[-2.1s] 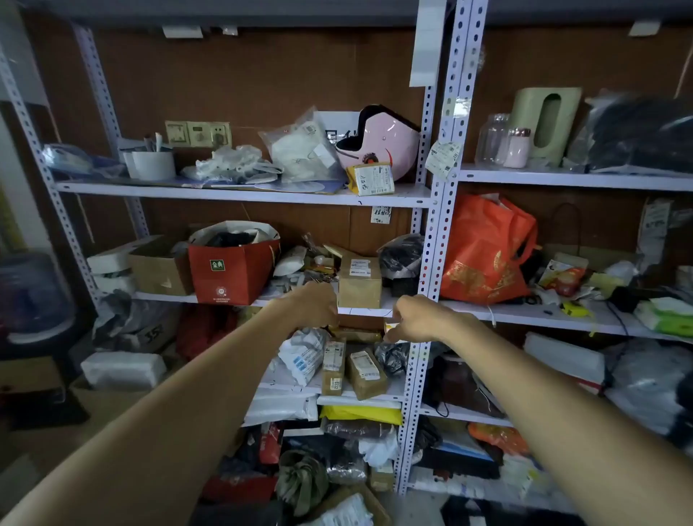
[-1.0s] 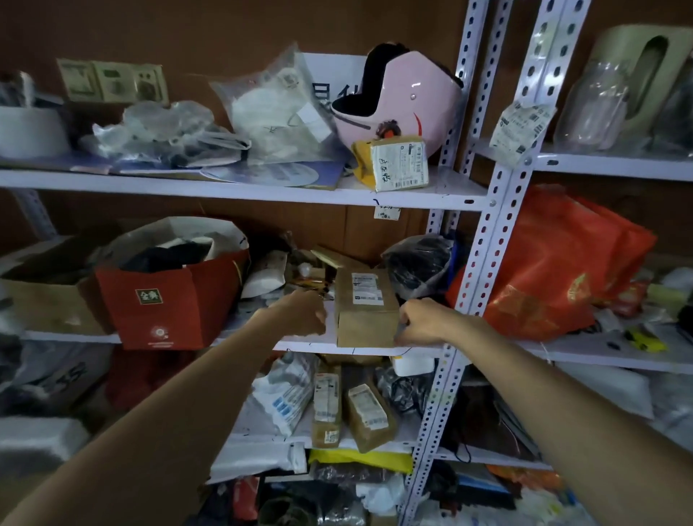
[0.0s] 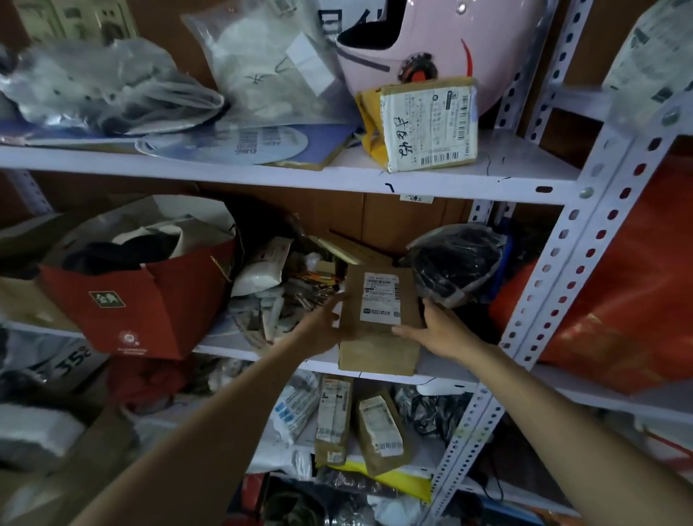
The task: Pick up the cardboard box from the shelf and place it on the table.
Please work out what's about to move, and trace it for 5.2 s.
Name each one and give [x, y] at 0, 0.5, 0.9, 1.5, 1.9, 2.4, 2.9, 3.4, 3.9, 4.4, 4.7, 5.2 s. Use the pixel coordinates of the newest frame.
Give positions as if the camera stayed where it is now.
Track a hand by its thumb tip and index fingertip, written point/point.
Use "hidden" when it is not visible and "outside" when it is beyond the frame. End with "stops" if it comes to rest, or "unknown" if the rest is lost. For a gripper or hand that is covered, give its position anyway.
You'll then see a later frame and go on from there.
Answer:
brown cardboard box with white shipping label: [379, 318] [378, 315] [362, 316] [391, 450] hidden hidden hidden hidden hidden hidden hidden hidden
left hand: [369, 338]/[350, 296] [367, 329]/[354, 299] [352, 354]/[324, 298] outside/[343, 398] unknown
right hand: [391, 329]/[407, 304] [380, 332]/[397, 303] [355, 358]/[386, 308] outside/[427, 464] unknown

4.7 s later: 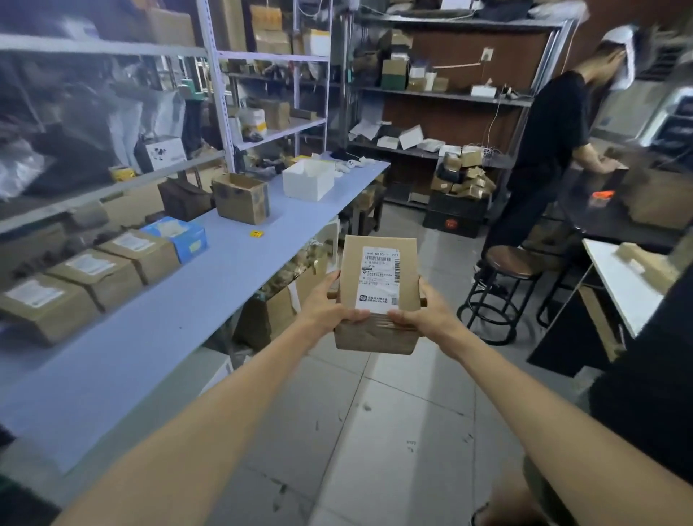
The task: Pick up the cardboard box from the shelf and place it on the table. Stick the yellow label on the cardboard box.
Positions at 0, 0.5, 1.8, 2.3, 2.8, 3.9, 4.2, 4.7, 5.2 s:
brown cardboard box with white shipping label: [379, 292] [334, 232] [215, 237] [217, 246] stops
yellow fragile label: [257, 233] [257, 233] [257, 233] [257, 233] [257, 233] [254, 234] [251, 243] [233, 237] [212, 230]
left hand: [372, 315]/[346, 266] [333, 242]/[308, 223] [221, 238]/[193, 236] [225, 246]/[197, 248] [223, 246]/[195, 246] [220, 242]/[198, 242] [221, 244]/[198, 243] [211, 216]/[210, 221] [208, 225]/[205, 227]
right hand: [384, 311]/[398, 279] [345, 239]/[344, 219] [233, 233]/[222, 223] [233, 237]/[218, 231] [232, 236]/[218, 230] [259, 235]/[253, 236] [252, 231]/[247, 233] [225, 218]/[212, 215] [218, 215]/[214, 215]

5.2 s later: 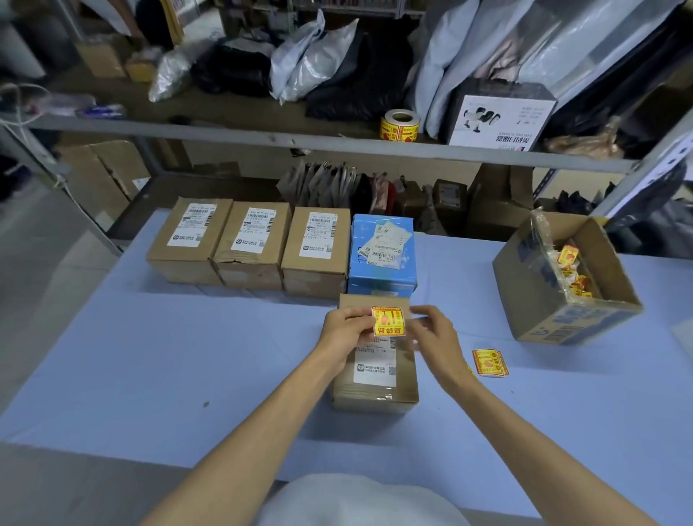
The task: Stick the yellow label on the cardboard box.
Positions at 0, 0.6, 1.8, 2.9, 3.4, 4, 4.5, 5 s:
yellow fragile label: [388, 321] [380, 324] [382, 331] [384, 326] [369, 326] stops
left hand: [373, 319]/[374, 313] [368, 318]/[366, 317] [370, 322]/[368, 319] [369, 325]/[373, 329] [363, 324]/[369, 329] [365, 324]/[371, 327] stops
right hand: [403, 322]/[406, 309] [391, 321]/[391, 314] [381, 322]/[383, 314] [388, 318]/[393, 308] [376, 326]/[372, 327] [376, 325]/[371, 327] [373, 323]/[369, 326] [370, 320]/[372, 325]

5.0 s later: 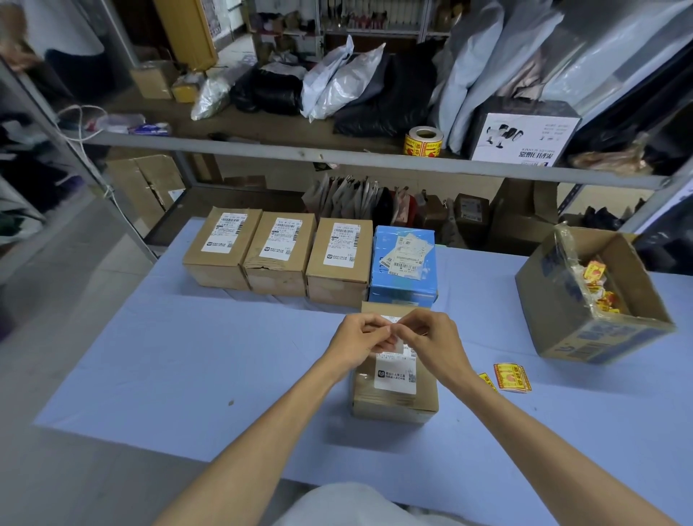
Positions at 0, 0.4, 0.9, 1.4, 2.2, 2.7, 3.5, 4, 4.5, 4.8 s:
yellow fragile label: [394, 333] [394, 331] [398, 323] [394, 320] [387, 321] [391, 329] [422, 337] [394, 330] stops
white label backing paper: hidden hidden hidden hidden [383, 321] [385, 332] [350, 307] [352, 312] hidden hidden
left hand: [389, 328]/[396, 329] [394, 322]/[396, 325] [394, 313]/[394, 319] [400, 300]/[392, 315] [377, 314]/[385, 310] [387, 314]/[391, 320] [341, 305]/[343, 304] [351, 299]/[359, 310] [352, 298]/[359, 293] [356, 319]/[371, 298]
right hand: [393, 325]/[394, 331] [398, 318]/[393, 325] [403, 315]/[398, 320] [401, 311]/[403, 311] [404, 329]/[389, 321] [397, 331]/[392, 328] [409, 337]/[403, 337] [404, 331]/[401, 327] [405, 327]/[407, 312] [406, 325]/[408, 301]

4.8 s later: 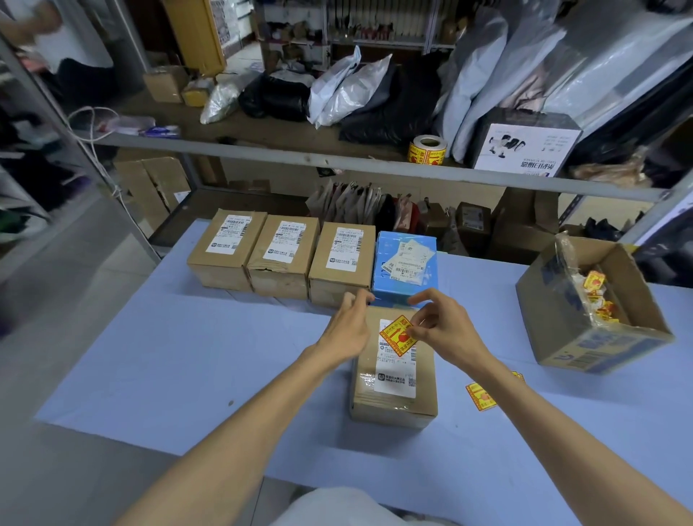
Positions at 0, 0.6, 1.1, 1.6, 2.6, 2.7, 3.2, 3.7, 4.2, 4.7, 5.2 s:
yellow fragile label: [400, 335] [404, 335] [405, 323] [407, 334] [409, 359] [411, 358] [414, 365] [414, 369] stops
left hand: [359, 321]/[374, 301] [402, 326]/[394, 328] [396, 317]/[395, 321] [399, 328]/[394, 335] [401, 355]/[394, 359] [401, 354]/[395, 358] [403, 364]/[383, 346] [403, 366]/[379, 346] [404, 367]/[381, 346] [407, 370]/[388, 355] [398, 369]/[402, 364]
right hand: [408, 329]/[410, 305] [409, 331]/[411, 303] [421, 316]/[420, 324] [417, 332]/[420, 335] [419, 359]/[422, 360] [421, 359]/[424, 360] [423, 365]/[441, 345] [422, 370]/[444, 353] [422, 372]/[442, 352] [424, 371]/[438, 351] [425, 368]/[417, 355]

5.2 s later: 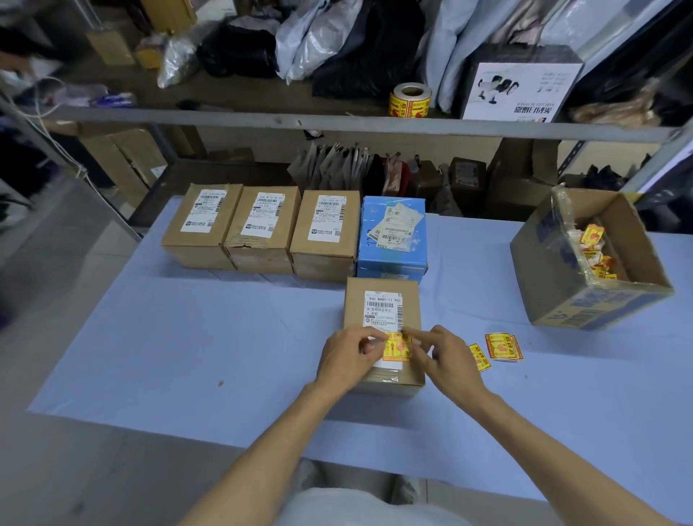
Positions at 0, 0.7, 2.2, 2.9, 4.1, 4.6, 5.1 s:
white label backing paper: hidden hidden [360, 303] [416, 276] [544, 274] hidden hidden
left hand: [383, 342]/[387, 337] [382, 349]/[386, 331] [365, 309]/[360, 295] [415, 276]/[415, 270] [546, 276]/[548, 270] [589, 218]/[590, 213] [426, 266]/[440, 264]
right hand: [411, 340]/[402, 326] [401, 358]/[394, 341] [395, 319]/[394, 295] [416, 271]/[419, 268] [549, 275]/[552, 273] [654, 238]/[633, 220] [468, 281]/[460, 276]

